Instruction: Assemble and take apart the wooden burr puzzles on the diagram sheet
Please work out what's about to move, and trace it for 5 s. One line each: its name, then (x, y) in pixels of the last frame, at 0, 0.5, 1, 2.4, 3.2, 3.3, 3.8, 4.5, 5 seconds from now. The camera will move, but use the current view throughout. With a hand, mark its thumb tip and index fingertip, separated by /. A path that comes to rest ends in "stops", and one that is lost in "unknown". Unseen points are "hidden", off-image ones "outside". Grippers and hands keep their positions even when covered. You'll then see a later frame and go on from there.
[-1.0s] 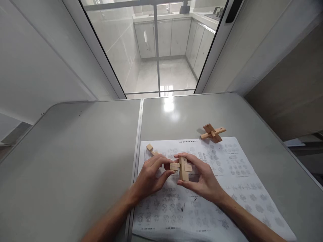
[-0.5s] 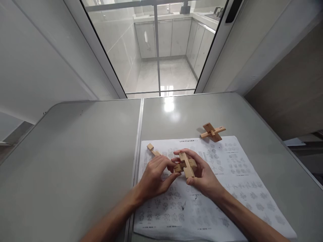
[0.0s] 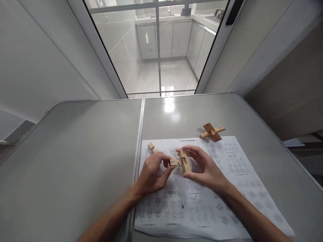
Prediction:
light wooden notched bar: (153, 149) (153, 149) (153, 149) (162, 158) (169, 162) (169, 162) (149, 146) stops
light wooden notched bar: (178, 162) (183, 165) (155, 159) (159, 160) (164, 164) (164, 164) (146, 149) (147, 147) (147, 147)
light wooden notched bar: (184, 162) (199, 148) (197, 146) (180, 159) (174, 160) (174, 160) (153, 143) stops
brown flat wooden plate with open slot: (212, 132) (212, 132) (212, 132) (212, 132) (212, 132) (212, 132) (212, 132) (212, 131) (186, 149)
brown flat wooden plate with cross notch: (212, 132) (212, 132) (212, 132) (212, 132) (212, 132) (212, 132) (212, 132) (213, 131) (187, 148)
brown flat wooden plate with closed slot: (212, 132) (212, 132) (212, 132) (212, 132) (212, 132) (212, 132) (212, 132) (214, 131) (187, 147)
left hand: (173, 166)/(171, 165) (176, 171)/(172, 171) (147, 146)/(150, 154) (166, 164)/(164, 148) (173, 169)/(173, 151) (173, 167)/(172, 151) (155, 148)/(146, 137) (161, 151)/(156, 138) (170, 165)/(168, 147)
right hand: (182, 175)/(183, 150) (207, 149)/(194, 142) (203, 144)/(194, 140) (177, 168)/(176, 149) (181, 169)/(172, 152) (181, 169)/(172, 152) (182, 162)/(178, 152) (217, 134)/(213, 135) (190, 154)/(195, 167)

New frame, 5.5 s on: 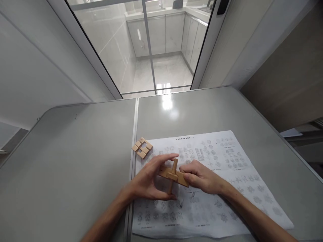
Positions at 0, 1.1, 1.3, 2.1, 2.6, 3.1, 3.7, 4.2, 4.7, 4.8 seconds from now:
brown flat wooden plate with open slot: (174, 177) (169, 171) (169, 171) (168, 167) (169, 171) (172, 175) (177, 147) (172, 151) stops
brown flat wooden plate with cross notch: (173, 176) (169, 172) (170, 172) (169, 168) (169, 168) (167, 162) (168, 167) stops
brown flat wooden plate with closed slot: (173, 176) (169, 171) stops
left hand: (175, 200)/(177, 157) (176, 193)/(172, 156) (176, 193)/(172, 156) (176, 187)/(170, 155) stops
right hand: (180, 174)/(193, 182) (176, 167)/(187, 177) (176, 168)/(186, 178) (176, 165)/(175, 169) (176, 167)/(176, 172) (183, 168)/(180, 173) (185, 147)/(185, 154) (179, 157)/(177, 153) (177, 169)/(173, 164) (175, 173)/(169, 169)

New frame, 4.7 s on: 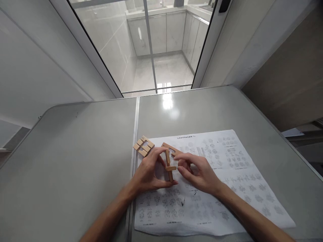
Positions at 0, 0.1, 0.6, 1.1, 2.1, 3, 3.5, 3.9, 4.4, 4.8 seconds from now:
brown flat wooden plate with closed slot: (171, 169) (172, 168) (171, 168) (171, 171) (170, 173) (173, 172) (179, 173) (182, 177) (187, 162) (179, 154)
left hand: (177, 185)/(171, 153) (177, 184)/(171, 153) (177, 184)/(170, 153) (175, 181)/(167, 150) (174, 181)/(168, 151) (174, 183)/(167, 153) (163, 160)/(166, 154) (165, 162)/(164, 166) (159, 156)/(157, 163) (164, 158)/(158, 167)
right hand: (178, 167)/(173, 162) (176, 172)/(170, 167) (175, 170)/(168, 169) (175, 173)/(170, 171) (176, 175)/(171, 173) (171, 184)/(167, 177) (177, 181)/(174, 174) (179, 186)/(175, 177) (185, 162)/(179, 162) (179, 157)/(175, 157)

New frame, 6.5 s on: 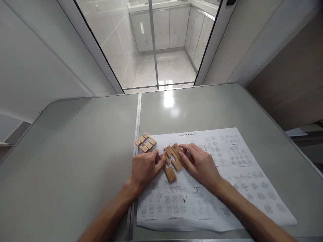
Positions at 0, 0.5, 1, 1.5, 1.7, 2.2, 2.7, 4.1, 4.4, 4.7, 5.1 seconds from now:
brown flat wooden plate with open slot: (173, 158) (171, 163) (174, 172) (163, 166) (159, 164) (149, 160) hidden (149, 164) stops
brown flat wooden plate with cross notch: (167, 167) (167, 172) (169, 178) (167, 188) (166, 189) (146, 164) hidden hidden (152, 175) stops
brown flat wooden plate with closed slot: (178, 153) (174, 156) (178, 171) (167, 164) (163, 161) (153, 155) hidden (150, 154) stops
left hand: (163, 154)/(156, 164) (166, 157)/(162, 164) (182, 183)/(178, 171) (174, 172)/(176, 170) (175, 174)/(177, 171) (178, 183)/(179, 176) (172, 171)/(173, 165) (177, 174)/(169, 182) (193, 206)/(181, 210) (192, 206)/(182, 209) (191, 204)/(181, 206)
right hand: (181, 152)/(178, 148) (180, 157)/(173, 155) (180, 160)/(172, 156) stops

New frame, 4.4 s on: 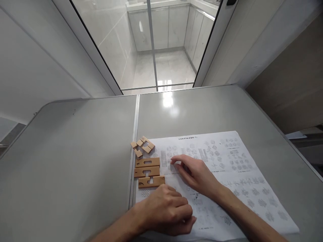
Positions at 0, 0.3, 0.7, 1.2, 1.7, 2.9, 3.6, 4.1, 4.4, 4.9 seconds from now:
light wooden notched bar: (143, 147) (143, 147) (143, 147) (143, 147) (143, 147) (143, 147) (141, 145) (141, 144) (141, 145) (156, 151)
light wooden notched bar: (136, 149) (136, 149) (136, 149) (136, 149) (136, 149) (137, 152) (137, 150) (137, 149) (137, 149) (151, 154)
light wooden notched bar: (148, 143) (148, 143) (148, 143) (148, 143) (148, 143) (147, 143) (146, 141) (145, 140) (145, 141) (161, 148)
left hand: (193, 215)/(181, 220) (192, 215)/(181, 217) (191, 212)/(180, 215) (189, 208)/(179, 211) (189, 209)/(179, 211) (150, 149)/(138, 136) (150, 148)/(137, 135) (148, 147)/(139, 136) (148, 146)/(138, 138) (163, 156)/(155, 141)
right hand: (179, 166)/(172, 164) (179, 165)/(172, 163) (179, 165)/(171, 163) (178, 165)/(171, 164) (178, 165)/(171, 164) (178, 165)/(170, 164) (178, 165)/(170, 164) (178, 165)/(170, 164) (178, 165)/(170, 164) (182, 158)/(176, 159)

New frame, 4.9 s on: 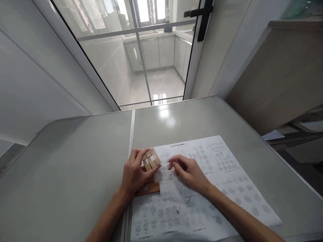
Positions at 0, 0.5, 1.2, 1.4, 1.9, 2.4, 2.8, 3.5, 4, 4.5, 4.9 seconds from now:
light wooden notched bar: (150, 159) (172, 165) stops
light wooden notched bar: (146, 162) (166, 167) (164, 165) (163, 162) (161, 159) (161, 160) (162, 161) (163, 161) (164, 163) stops
light wooden notched bar: (155, 157) (176, 164) (177, 164) (178, 165) (177, 161) (182, 152) (182, 151) (175, 158) (169, 159) (166, 161) (166, 162)
left hand: (157, 164)/(150, 150) (174, 173)/(173, 158) (170, 178)/(167, 157) (169, 175)/(164, 153) (166, 169)/(161, 149) (167, 170)/(162, 150) (168, 171)/(163, 150) (168, 172)/(164, 151) (169, 172)/(165, 152) stops
right hand: (174, 163)/(169, 165) (180, 155)/(177, 157) (177, 160)/(174, 158) (178, 163)/(175, 160) (177, 158)/(176, 157) (184, 147)/(181, 147) (185, 146)/(182, 145) (179, 156)/(176, 153) (175, 160)/(171, 157) (172, 167)/(169, 160) (172, 168)/(169, 161)

